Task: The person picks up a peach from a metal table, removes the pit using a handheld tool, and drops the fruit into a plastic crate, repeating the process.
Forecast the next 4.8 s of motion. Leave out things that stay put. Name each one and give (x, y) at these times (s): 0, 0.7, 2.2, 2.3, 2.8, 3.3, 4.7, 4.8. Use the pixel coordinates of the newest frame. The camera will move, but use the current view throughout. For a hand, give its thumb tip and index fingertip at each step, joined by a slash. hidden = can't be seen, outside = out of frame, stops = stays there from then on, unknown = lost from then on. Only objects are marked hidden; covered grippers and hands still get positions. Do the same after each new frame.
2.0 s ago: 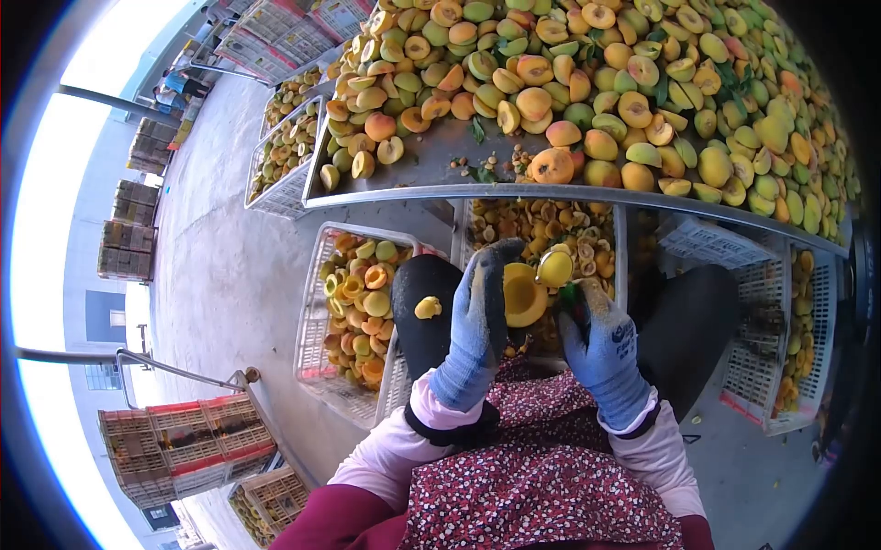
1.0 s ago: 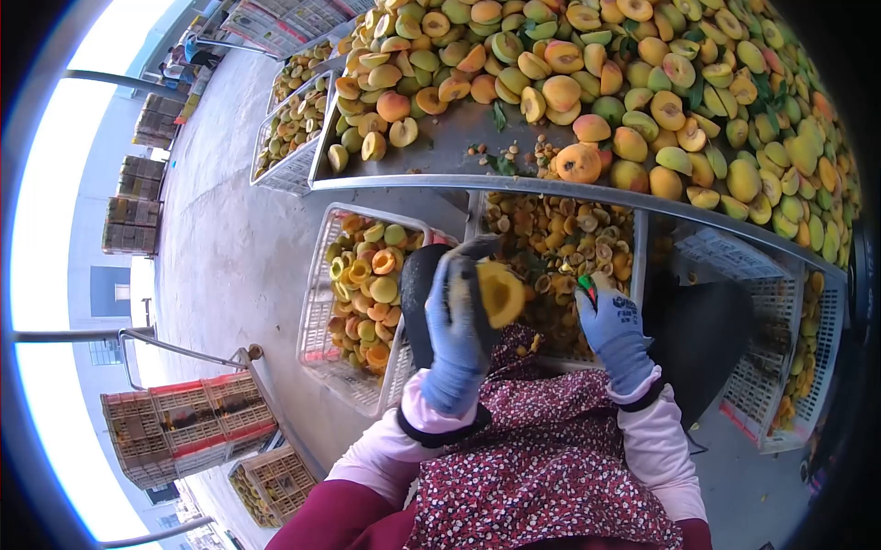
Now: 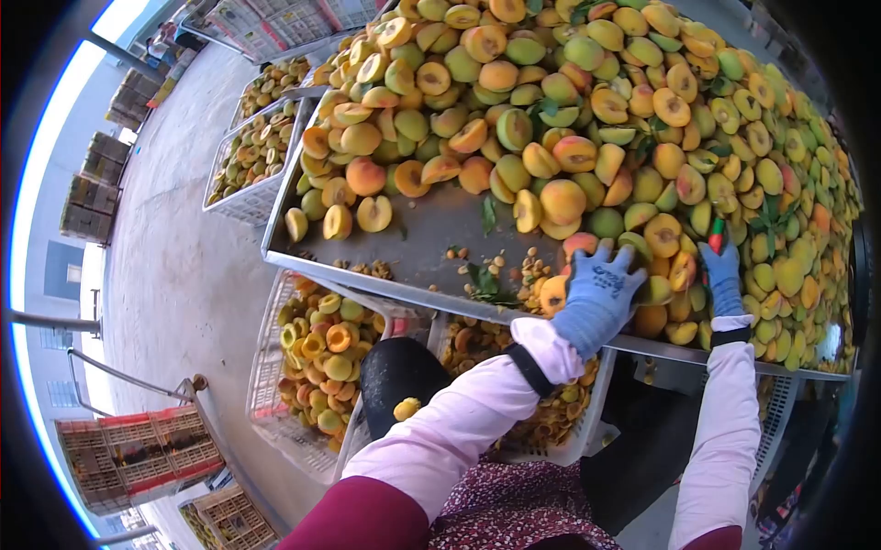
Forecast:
pitting tool with red and green handle: (717, 228) (641, 271) (542, 516) (531, 519) (546, 464) (565, 476) (561, 499) (556, 498)
golden peach half: hidden (515, 275) (551, 492) (546, 485) (515, 455) (533, 493) (517, 504) (516, 503)
left hand: (630, 305)/(641, 272) (518, 305)/(509, 254) (537, 488)/(550, 459) (537, 483)/(544, 453) (508, 471)/(501, 429) (524, 491)/(538, 471) (523, 513)/(529, 487) (524, 509)/(528, 487)
right hand: (700, 241)/(709, 241) (645, 270)/(643, 266) (555, 507)/(530, 539) (546, 505)/(524, 538) (560, 450)/(536, 460) (561, 500)/(543, 480) (559, 511)/(570, 489) (559, 506)/(567, 485)

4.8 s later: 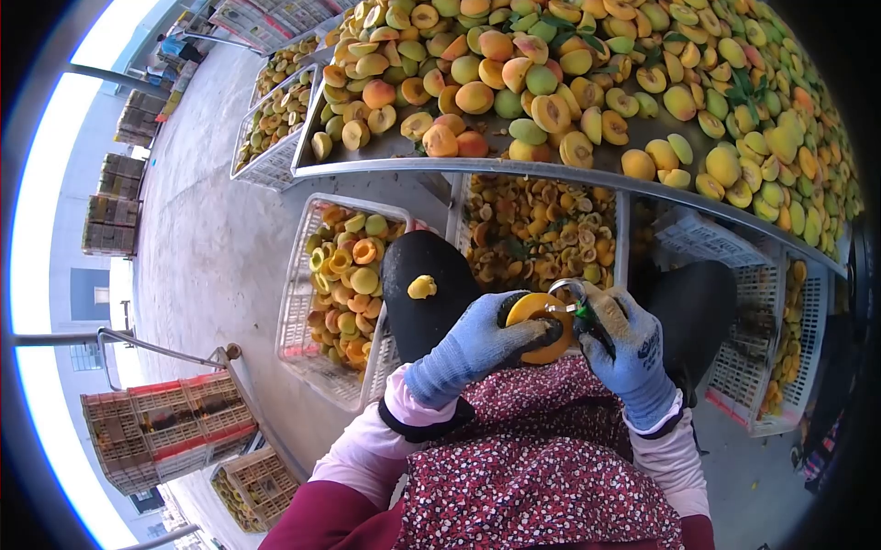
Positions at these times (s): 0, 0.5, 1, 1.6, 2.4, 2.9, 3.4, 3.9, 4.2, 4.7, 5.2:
pitting tool with red and green handle: (581, 311) (587, 275) (592, 249) (565, 245) (578, 295) (579, 283) (575, 283) (595, 269) (578, 261) (550, 241) (596, 273)
golden peach half: (538, 327) (451, 289) hidden hidden hidden hidden hidden hidden hidden hidden hidden
green peach half: (527, 131) (527, 131) (531, 123) (549, 222) (571, 253) (508, 263) (538, 292) (338, 259) hidden hidden hidden
blemished orange peach half: (440, 142) (440, 142) (440, 142) (440, 142) (440, 142) (440, 142) (440, 142) (440, 142) (440, 137) (516, 223) (520, 256)
left hand: (547, 328)/(549, 313) (440, 281)/(446, 274) (530, 144)/(509, 110) (527, 191)/(543, 202) (550, 227)/(567, 222) (486, 235)/(505, 238) (517, 257)/(527, 264) (354, 246)/(342, 240) (461, 140)/(422, 136) (506, 192)/(521, 175) (529, 243)/(512, 216)
right hand: (588, 329)/(588, 284) (590, 294)/(595, 260) (590, 275)/(601, 239) (566, 264)/(580, 235) (588, 289)/(575, 322) (586, 287)/(573, 291) (573, 305)/(587, 269) (590, 283)/(598, 271) (578, 280)/(587, 258) (556, 260)/(561, 236) (593, 292)/(590, 281)

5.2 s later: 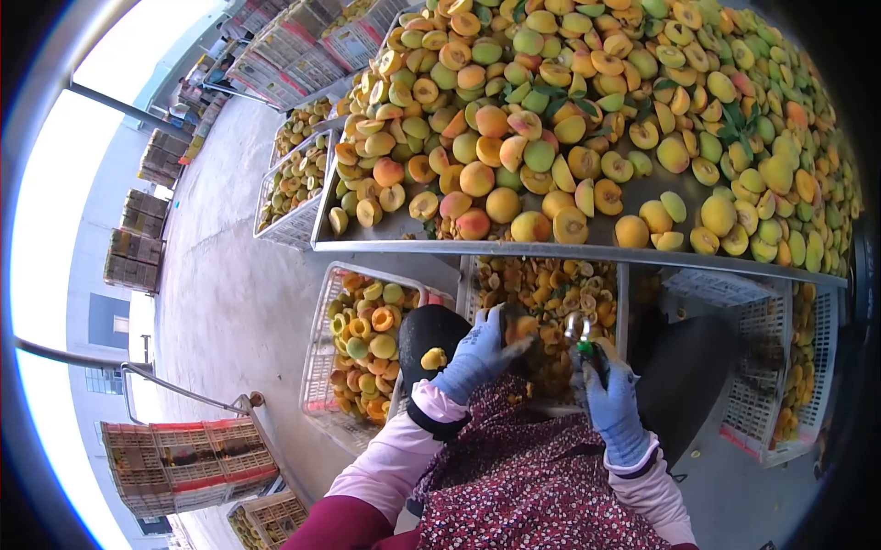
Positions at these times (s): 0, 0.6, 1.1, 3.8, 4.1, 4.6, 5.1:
pitting tool with red and green handle: (584, 349) (599, 322) (567, 343) (581, 332) (577, 331) (572, 326) (599, 316)
red-orange peach half: (472, 223) (472, 203) (548, 320) (517, 370) (379, 307) hidden hidden
round yellow-orange peach half: (502, 205) (502, 205) (502, 205) (502, 205) (502, 205) (498, 208) (563, 333)
left hand: (524, 323)/(509, 299) (486, 211)/(478, 209) (541, 324)/(545, 291) (501, 340)/(502, 328) (392, 305)/(374, 293) (501, 222)/(487, 190) (551, 314)/(563, 316)
right hand: (580, 366)/(578, 357) (588, 344)/(587, 334) (563, 366)/(575, 337) (577, 343)/(590, 336) (569, 346)/(582, 333) (572, 347)/(579, 321) (580, 336)/(588, 306)

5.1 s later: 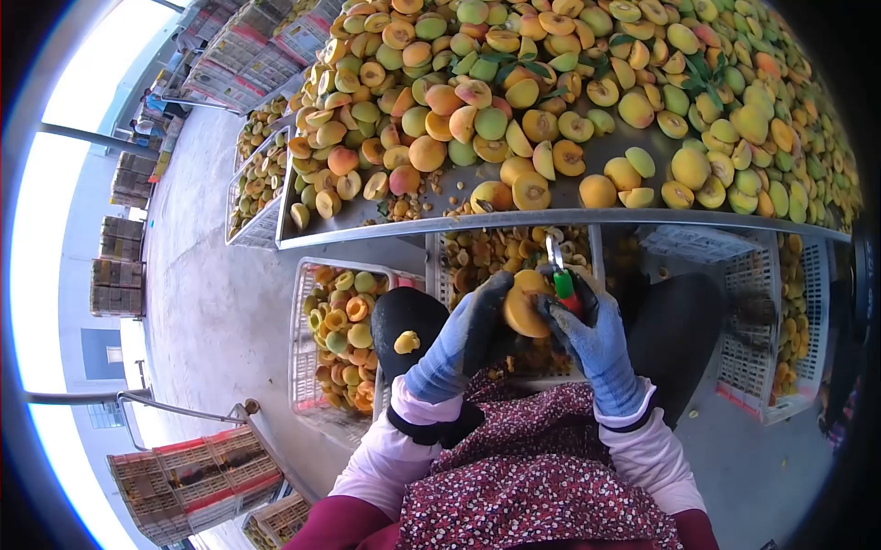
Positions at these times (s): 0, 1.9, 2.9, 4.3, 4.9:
pitting tool with red and green handle: (563, 283) (557, 373) (556, 295) (526, 330) (531, 357)
round yellow-orange peach half: (527, 304) (491, 296) (404, 329) hidden hidden
yellow-orange peach half with dark mark: (491, 198) (491, 198) (491, 198) (510, 300) (531, 313)
left hand: (510, 285)/(526, 286) (479, 290)/(484, 277) (378, 317)/(388, 307) (482, 288)/(506, 272) (509, 293)/(528, 285)
right hand: (544, 307)/(550, 274) (565, 353)/(546, 388) (552, 308)/(564, 302) (528, 347)/(538, 323) (548, 343)/(524, 380)

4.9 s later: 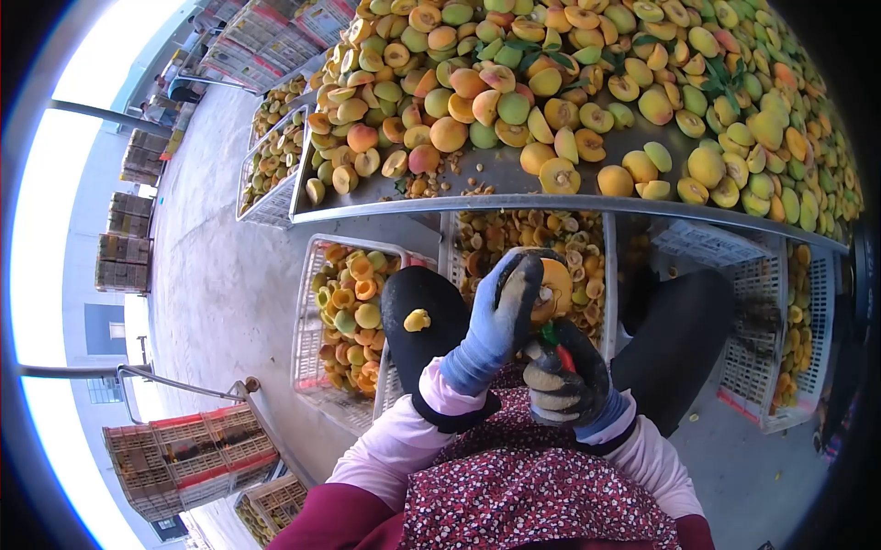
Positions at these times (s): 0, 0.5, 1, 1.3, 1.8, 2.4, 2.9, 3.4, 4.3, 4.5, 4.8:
pitting tool with red and green handle: (548, 333) (562, 312) (549, 294) (573, 271) (578, 272) (589, 255) (554, 327) (553, 338) (565, 335) (562, 340) (568, 337)
yellow-orange peach half with dark mark: (549, 289) (484, 280) (507, 305) (450, 297) hidden hidden hidden hidden hidden hidden hidden
large yellow peach half: (559, 177) (559, 177) (559, 177) (559, 177) (566, 167) (556, 272) (541, 299) (546, 305) (565, 300) (570, 305) (578, 298)
left hand: (530, 265)/(548, 261) (450, 262)/(484, 260) (489, 291)/(491, 276) (407, 280)/(423, 272) (569, 178)/(546, 150) (547, 244)/(544, 245) (516, 271)/(536, 268) (532, 285)/(538, 278) (550, 282)/(559, 269) (561, 288)/(566, 277) (569, 281)/(577, 266)
right hand: (565, 320)/(541, 355) (562, 322)/(569, 313) (552, 315)/(563, 283) (571, 289)/(585, 264) (572, 290)/(584, 265) (574, 276)/(579, 249) (549, 345)/(561, 316) (547, 359)/(555, 328) (552, 361)/(560, 334) (552, 363)/(561, 337) (579, 325)/(568, 360)

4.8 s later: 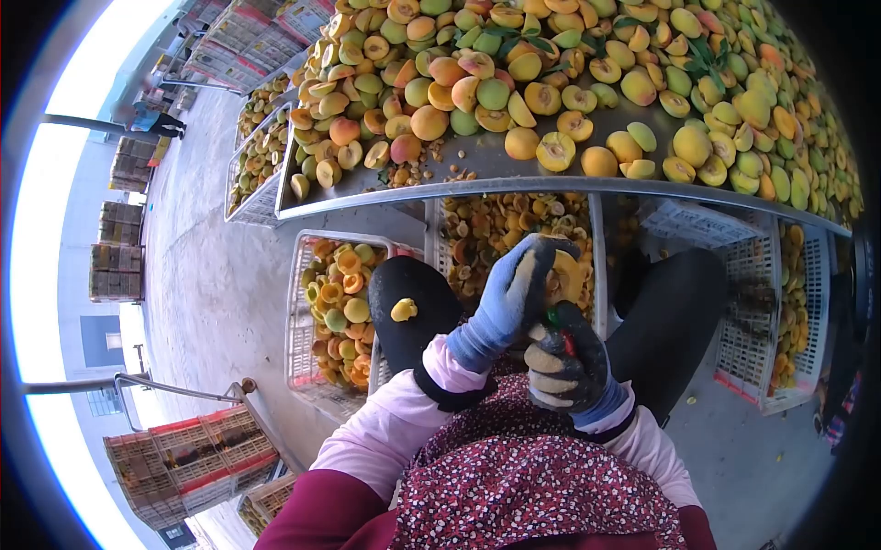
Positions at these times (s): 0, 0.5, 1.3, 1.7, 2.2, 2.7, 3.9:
pitting tool with red and green handle: (553, 318) (547, 299) (552, 283) (553, 272) (596, 242) (544, 304) (532, 325)
large yellow peach half: (562, 278) (481, 295) (388, 307) hidden hidden hidden hidden
greenish-yellow peach half: (555, 151) (555, 151) (555, 151) (555, 151) (557, 192) (532, 267) (528, 286)
left hand: (551, 260)/(559, 246) (458, 279)/(476, 261) (354, 289)/(370, 282) (523, 170)/(504, 152) (563, 173)/(558, 171) (511, 240)/(528, 235) (498, 249)/(530, 254)
right hand: (564, 306)/(553, 341) (543, 306)/(547, 304) (548, 294)/(558, 292) (547, 297)/(561, 267) (594, 261)/(594, 245) (536, 320)/(546, 294) (548, 311)/(530, 346)

